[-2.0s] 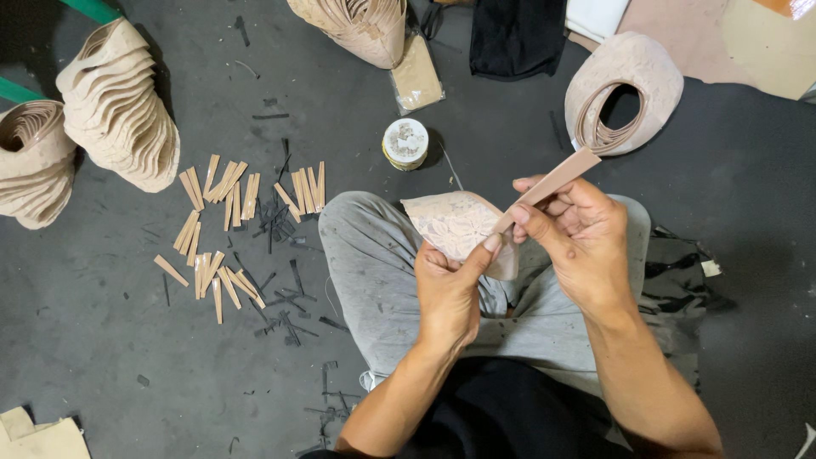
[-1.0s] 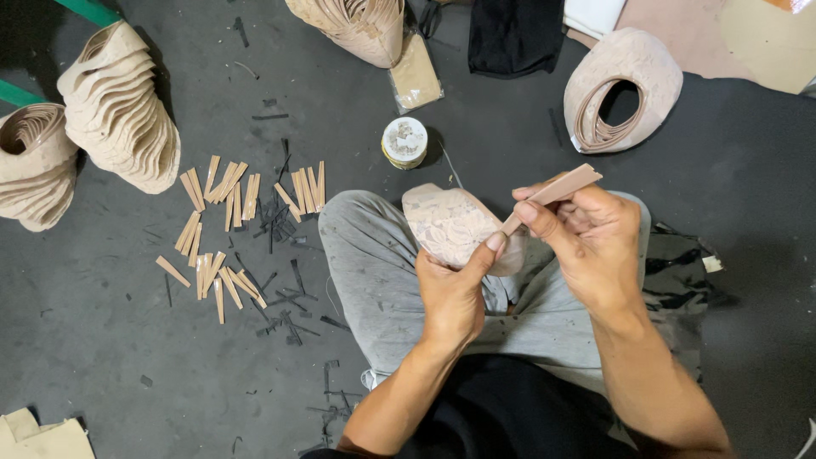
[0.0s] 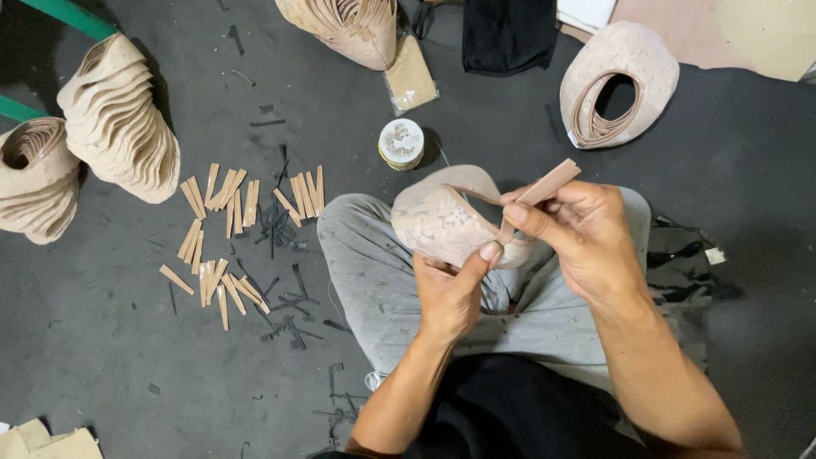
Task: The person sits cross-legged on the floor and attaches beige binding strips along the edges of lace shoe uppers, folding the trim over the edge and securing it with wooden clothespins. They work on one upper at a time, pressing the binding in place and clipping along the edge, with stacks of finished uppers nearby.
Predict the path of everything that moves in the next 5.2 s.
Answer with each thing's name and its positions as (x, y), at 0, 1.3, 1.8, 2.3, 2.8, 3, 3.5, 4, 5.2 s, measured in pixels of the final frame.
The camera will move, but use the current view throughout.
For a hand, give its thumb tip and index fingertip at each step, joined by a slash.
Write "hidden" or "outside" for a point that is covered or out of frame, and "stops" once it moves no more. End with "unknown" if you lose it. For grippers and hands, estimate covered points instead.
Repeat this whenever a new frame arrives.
beige lace shoe upper: (446, 219) (453, 200) (639, 99) (615, 115) (612, 197) (538, 291) (503, 347) (566, 372) (568, 373)
beige binding strip: (538, 194) (516, 183) (499, 222) (470, 288) (500, 246) (499, 222) (506, 263) (513, 275) (521, 286)
left hand: (492, 249)/(475, 219) (475, 228)/(465, 205) (466, 237)/(455, 190) (461, 254)/(472, 229) (470, 245)/(477, 236) (464, 241)/(471, 238) (459, 275)/(469, 264) (487, 298)/(493, 283) (490, 287)/(502, 276)
right hand: (516, 212)/(513, 197) (555, 187)/(537, 161) (602, 197)/(608, 129) (599, 225)/(619, 159) (597, 229)/(575, 208) (540, 324)/(543, 286) (526, 296)/(520, 219) (542, 277)/(528, 251) (547, 318)/(549, 296)

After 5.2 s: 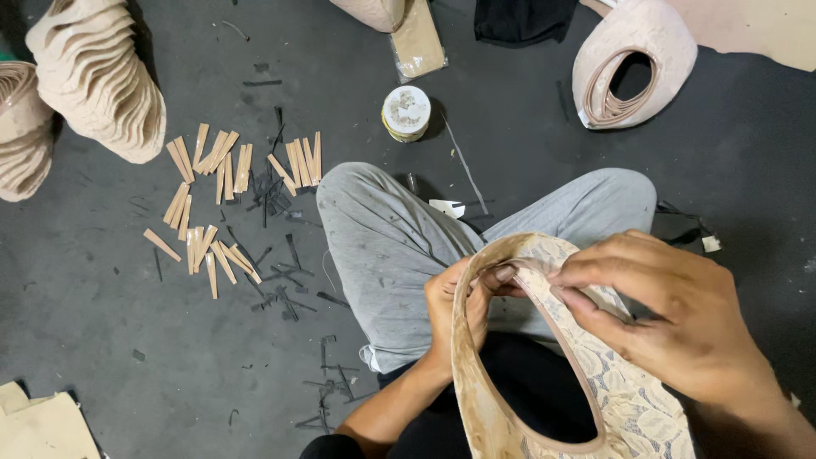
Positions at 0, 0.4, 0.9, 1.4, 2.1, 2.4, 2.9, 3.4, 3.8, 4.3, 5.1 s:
beige lace shoe upper: (580, 357) (584, 359) (584, 358) (583, 353) (588, 353) (583, 350) (589, 354) (589, 356) (586, 356) (574, 352) (566, 337)
left hand: (500, 266)/(512, 256) (497, 272)/(510, 258) (497, 271)/(513, 260) (505, 270)/(516, 263) (510, 268)/(519, 257) (515, 267)/(525, 255) (516, 273)/(524, 257) (521, 270)/(525, 254) (514, 266)/(516, 269) (521, 264)/(527, 257) (501, 257)/(523, 240)
right hand: (565, 302)/(569, 278) (545, 300)/(568, 260) (555, 307)/(559, 284) (552, 293)/(556, 275) (550, 282)/(549, 268) (551, 290)/(552, 274) (549, 283)/(551, 271) (545, 285)/(548, 266) (540, 285)/(540, 206) (537, 264)/(525, 218) (557, 236)/(543, 219)

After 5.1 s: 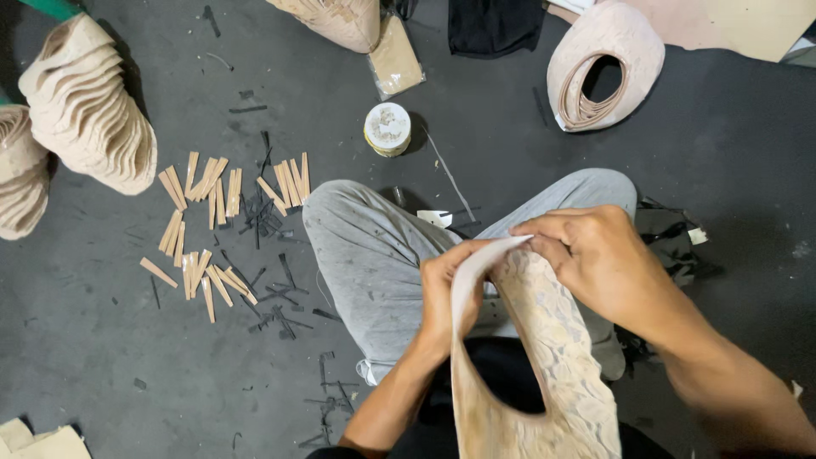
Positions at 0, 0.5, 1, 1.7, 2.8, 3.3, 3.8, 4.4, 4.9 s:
beige lace shoe upper: (548, 338) (611, 300) (598, 303) (517, 286) (536, 178) (511, 183) (517, 203) (516, 217) (528, 182)
left hand: (483, 262)/(503, 244) (461, 228)/(473, 218) (482, 240)/(487, 228) (464, 231)/(467, 216) (444, 177)/(483, 173) (494, 219)/(496, 209) (479, 218)/(486, 229) (485, 208)/(487, 220) (464, 203)/(465, 183)
right hand: (532, 239)/(517, 223) (543, 237)/(528, 222) (517, 237)/(503, 223) (513, 223)/(495, 207) (542, 120)/(551, 103) (552, 202)/(527, 195) (536, 230)/(517, 216) (538, 238)/(517, 228) (549, 204)/(540, 188)

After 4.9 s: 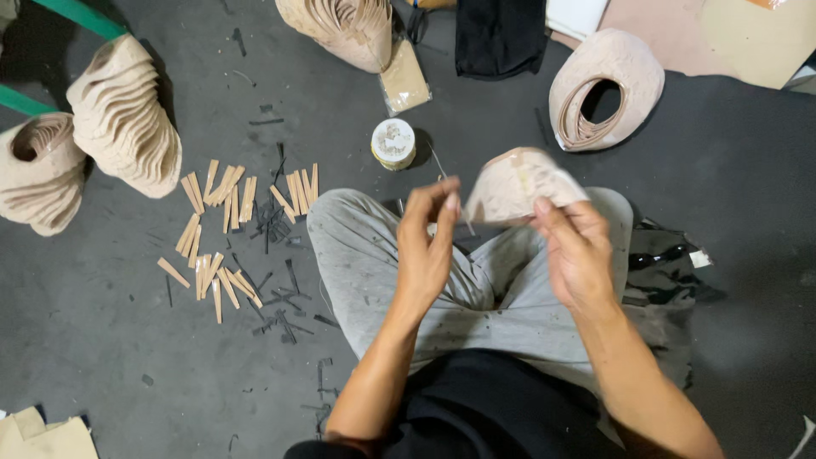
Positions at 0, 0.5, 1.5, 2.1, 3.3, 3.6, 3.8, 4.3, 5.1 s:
beige lace shoe upper: (520, 186) (461, 324) (556, 329) (516, 265) (513, 230) (492, 216) (485, 232) (630, 46) hidden
left hand: (455, 203)/(459, 186) (463, 236)/(469, 224) (479, 249)/(487, 238) (467, 233)/(488, 228) (470, 216)/(480, 224) (471, 222)/(472, 226) (524, 265)/(518, 257) (355, 237)/(331, 217) (296, 226)/(311, 226)
right hand: (540, 208)/(532, 193) (555, 209)/(554, 180) (517, 240)/(503, 236) (531, 221)/(532, 200) (530, 249)/(515, 235) (551, 224)/(553, 204) (522, 284)/(520, 221) (589, 131)/(599, 131) (525, 209)/(527, 205)

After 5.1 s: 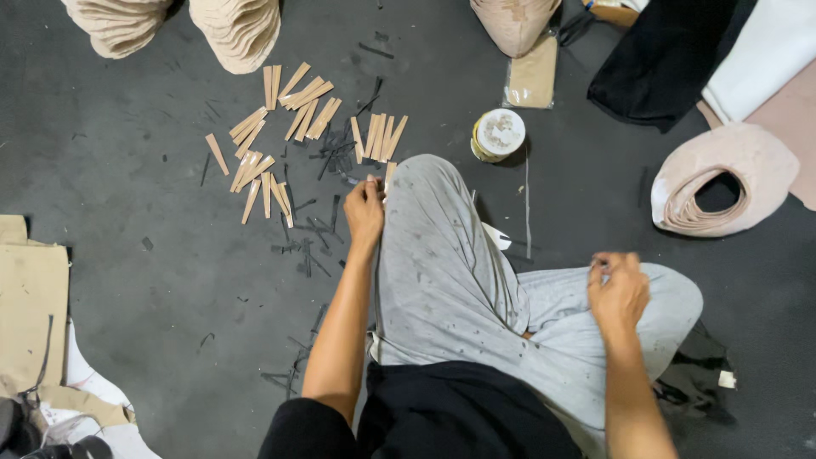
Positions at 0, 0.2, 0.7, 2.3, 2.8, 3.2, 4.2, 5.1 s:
short stack of lace shoe uppers: (723, 181) (723, 181) (723, 181) (723, 181) (726, 196) (528, 103) (511, 39) hidden
beige binding strip: (389, 177) (390, 176) (387, 177) (636, 260) hidden hidden (502, 157) (502, 157)
left hand: (371, 175)/(381, 180) (376, 174)/(376, 169) (383, 182)/(377, 182) (621, 222)/(649, 202) (695, 229)/(721, 212) (448, 132)/(467, 114) (441, 80)/(455, 66) (471, 91)/(443, 68)
right hand: (594, 263)/(598, 260) (558, 280)/(561, 273) (543, 271)/(546, 266) (627, 270)/(631, 263) (595, 260)/(598, 258) (543, 197)/(545, 188) (481, 91)/(497, 53) (416, 22)/outside

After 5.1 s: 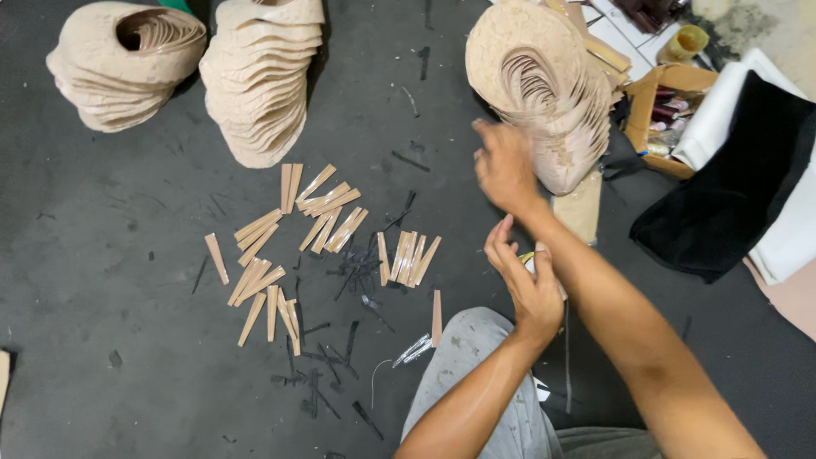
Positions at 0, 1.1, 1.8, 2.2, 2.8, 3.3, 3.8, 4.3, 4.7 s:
tall stack of beige shoe uppers: (260, 74) (260, 74) (249, 82) (241, 68) (440, 203) (747, 391) outside outside (741, 403)
right hand: (475, 153)/(474, 119) (435, 184)/(439, 158) (437, 194)/(439, 165) (433, 186)/(433, 157) (561, 228)/(565, 201) outside outside (737, 428)/outside (710, 368)/(707, 360)

